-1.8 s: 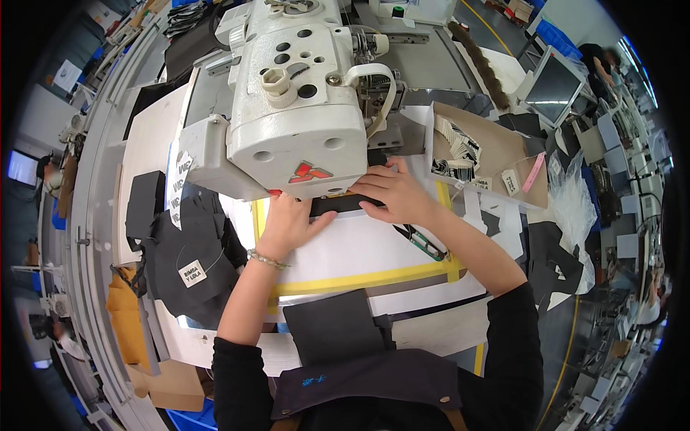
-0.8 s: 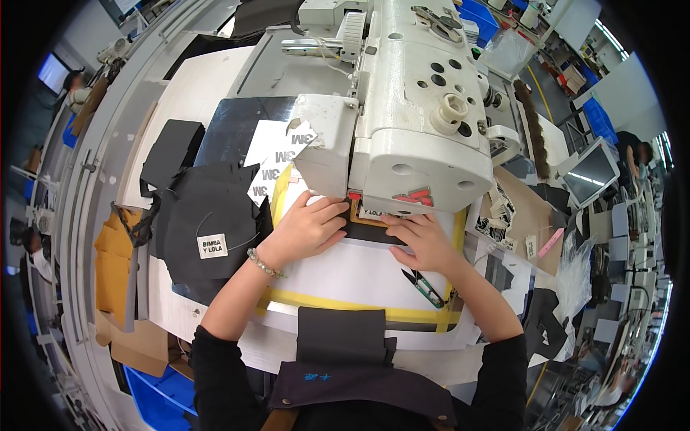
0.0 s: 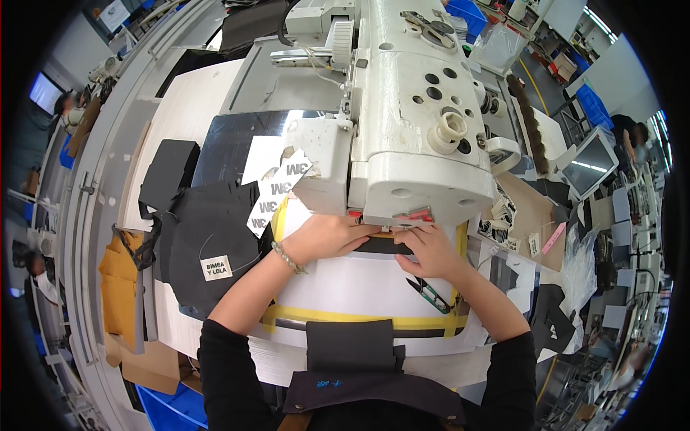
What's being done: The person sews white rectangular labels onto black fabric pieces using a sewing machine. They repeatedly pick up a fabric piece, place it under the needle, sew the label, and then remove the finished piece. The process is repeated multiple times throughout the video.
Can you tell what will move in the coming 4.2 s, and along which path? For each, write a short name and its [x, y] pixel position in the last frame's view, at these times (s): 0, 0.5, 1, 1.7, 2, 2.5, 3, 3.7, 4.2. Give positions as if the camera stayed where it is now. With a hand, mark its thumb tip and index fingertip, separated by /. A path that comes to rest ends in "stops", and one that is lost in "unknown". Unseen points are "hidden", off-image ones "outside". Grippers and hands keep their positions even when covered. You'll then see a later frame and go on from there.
black fabric piece with sewn white label: [376, 238] [376, 237] [376, 236] [375, 239] [375, 230] [374, 226] [374, 228] [391, 230] [372, 265]
left hand: [365, 240]/[374, 230] [362, 237]/[365, 228] [366, 239]/[376, 229] [364, 237]/[375, 229] [356, 227]/[362, 216] [353, 222]/[352, 211] [331, 236]/[333, 214] [348, 244]/[357, 238] [331, 304]/[341, 295]
right hand: [397, 256]/[398, 241] [397, 253]/[397, 240] [393, 253]/[394, 239] [388, 254]/[392, 242] [396, 243]/[398, 237] [397, 240]/[403, 236] [417, 244]/[416, 243] [426, 252]/[423, 244] [413, 314]/[410, 310]

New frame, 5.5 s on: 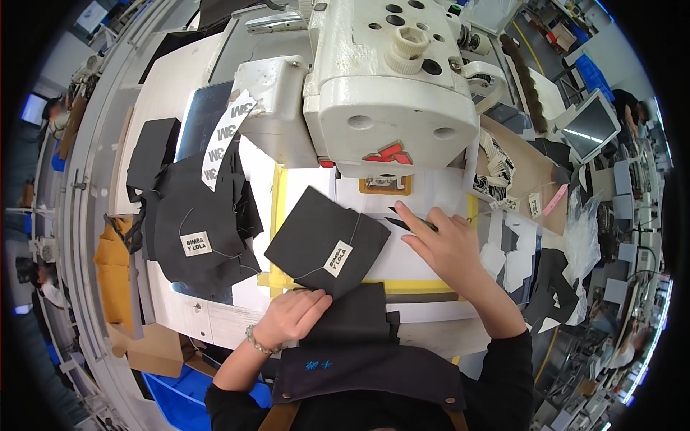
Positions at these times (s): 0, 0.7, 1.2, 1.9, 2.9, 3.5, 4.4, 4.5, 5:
black fabric piece with sewn white label: [329, 242] [312, 245] [311, 243] [349, 296] [321, 271] [200, 229] stops
green and black thread snips: [415, 225] [369, 224] [368, 229] [381, 228] stops
thin white backing patch: hidden hidden hidden hidden hidden [465, 286] [405, 287] [392, 246] [380, 212]
left hand: [317, 305]/[327, 295] [274, 266]/[276, 269] [280, 255]/[280, 245] [297, 331]/[313, 335] [260, 303]/[265, 299] [167, 251]/[170, 249] [393, 284]/[406, 278] [379, 252]/[384, 244] [359, 213]/[367, 206]
right hand: [410, 239]/[401, 210] [376, 231]/[360, 202] [372, 238]/[371, 241] [395, 280]/[364, 281] [398, 308]/[373, 268] [464, 294]/[463, 288] [418, 290]/[417, 281] [404, 271]/[405, 256] [388, 237]/[392, 224]

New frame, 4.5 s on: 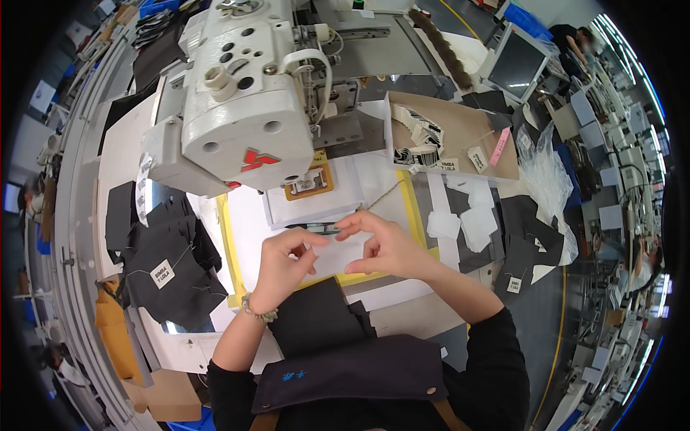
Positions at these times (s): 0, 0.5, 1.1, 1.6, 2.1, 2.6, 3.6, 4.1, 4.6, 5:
green and black thread snips: [317, 228] [318, 228] [345, 265] [345, 265] [345, 265] [345, 265] [345, 265] [345, 265] [375, 267] [378, 267]
thin white backing patch: [331, 241] [315, 213] [322, 207] [322, 208] [319, 201] hidden hidden hidden hidden hidden
left hand: [322, 250]/[325, 241] [297, 220]/[301, 212] [308, 215]/[312, 207] [319, 244]/[318, 204] [319, 242]/[310, 214] [342, 224]/[324, 186] [346, 223]/[325, 181] [329, 210]/[327, 180] [315, 302]/[316, 297] [315, 303]/[316, 299]
right hand: [346, 260]/[347, 247] [330, 235]/[330, 221] [337, 215]/[335, 212] [338, 229]/[329, 207] [332, 219]/[328, 196] [332, 222]/[333, 202] [333, 220]/[333, 206] [339, 226]/[335, 207] [389, 253]/[391, 249] [379, 265]/[380, 260]

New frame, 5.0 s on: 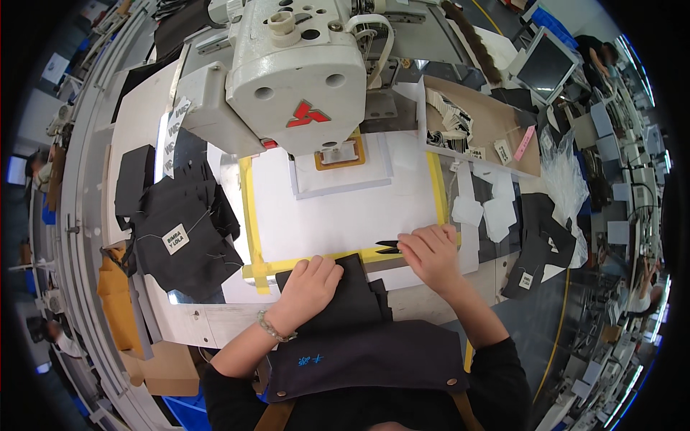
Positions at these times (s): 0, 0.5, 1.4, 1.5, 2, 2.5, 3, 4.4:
plain black fabric piece: [330, 291] [336, 262] [386, 227] [389, 222] [388, 188] [338, 163] [335, 148] [340, 163]
left hand: [332, 279]/[334, 276] [350, 277]/[348, 264] [330, 274]/[341, 263] [332, 268]/[344, 257] [331, 218]/[346, 208] [306, 197]/[313, 183] [305, 168]/[303, 165] [308, 205]/[303, 194]
right hand: [401, 245]/[404, 240] [373, 275]/[351, 249] [419, 254]/[415, 205] [422, 250]/[420, 200] [420, 211]/[420, 164] [376, 195]/[367, 175] [370, 158]/[369, 155] [400, 183]/[382, 179]

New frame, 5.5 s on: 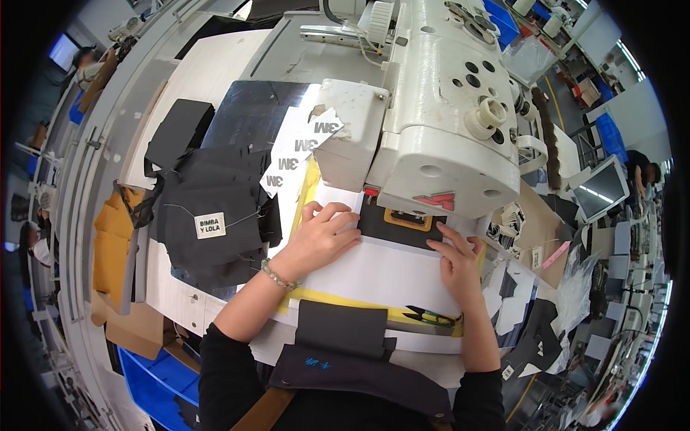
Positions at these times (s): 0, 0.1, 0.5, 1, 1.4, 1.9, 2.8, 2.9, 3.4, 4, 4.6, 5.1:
left hand: [355, 243]/[356, 236] [355, 242]/[356, 236] [353, 239]/[351, 235] [349, 239]/[348, 235] [347, 238]/[349, 233] [347, 237]/[356, 230] [353, 228]/[358, 216] [359, 205]/[360, 191] [340, 184]/[347, 179] [350, 226]/[346, 218] [362, 254]/[359, 249] [365, 258]/[363, 254]
right hand: [447, 257]/[432, 246] [446, 257]/[433, 248] [440, 256]/[435, 248] [428, 246]/[435, 229] [430, 247]/[433, 230] [422, 271]/[428, 249] [420, 275]/[429, 250] [421, 276]/[430, 251] [439, 297]/[447, 281] [507, 310]/[510, 306] [484, 306]/[489, 304] [530, 258]/[536, 254]

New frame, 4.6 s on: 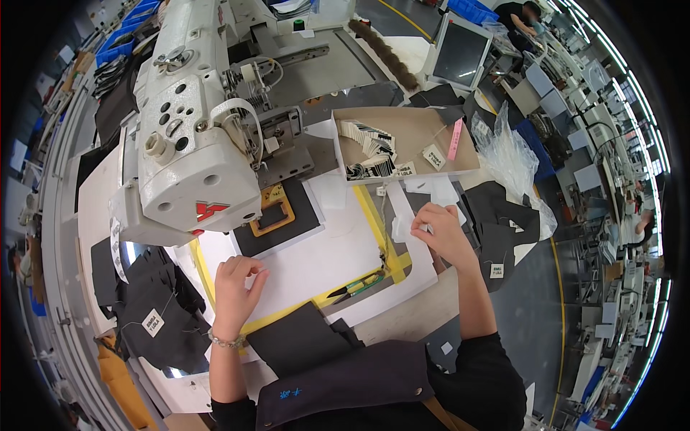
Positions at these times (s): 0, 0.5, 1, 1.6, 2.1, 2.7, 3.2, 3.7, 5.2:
white Bimba y Lola label: [434, 156] [434, 155] [426, 166] [348, 238] [328, 272] [324, 270] [326, 265] [320, 273] [320, 273]
white Bimba y Lola label: hidden hidden hidden hidden hidden hidden [322, 263] [276, 220] [276, 218]
left hand: [265, 273]/[259, 270] [269, 274]/[263, 272] [261, 278]/[255, 277] [294, 286]/[290, 277] [319, 289]/[314, 280] [320, 281]/[313, 281] [317, 276]/[313, 270] [277, 239]/[279, 231] [297, 251]/[273, 220]
right hand: [415, 235]/[418, 231] [435, 162]/[439, 153] [424, 176]/[432, 159] [353, 245]/[352, 231] [343, 284]/[326, 263] [342, 279]/[330, 267] [339, 273]/[330, 261] [294, 227]/[286, 222] [297, 234]/[284, 215]

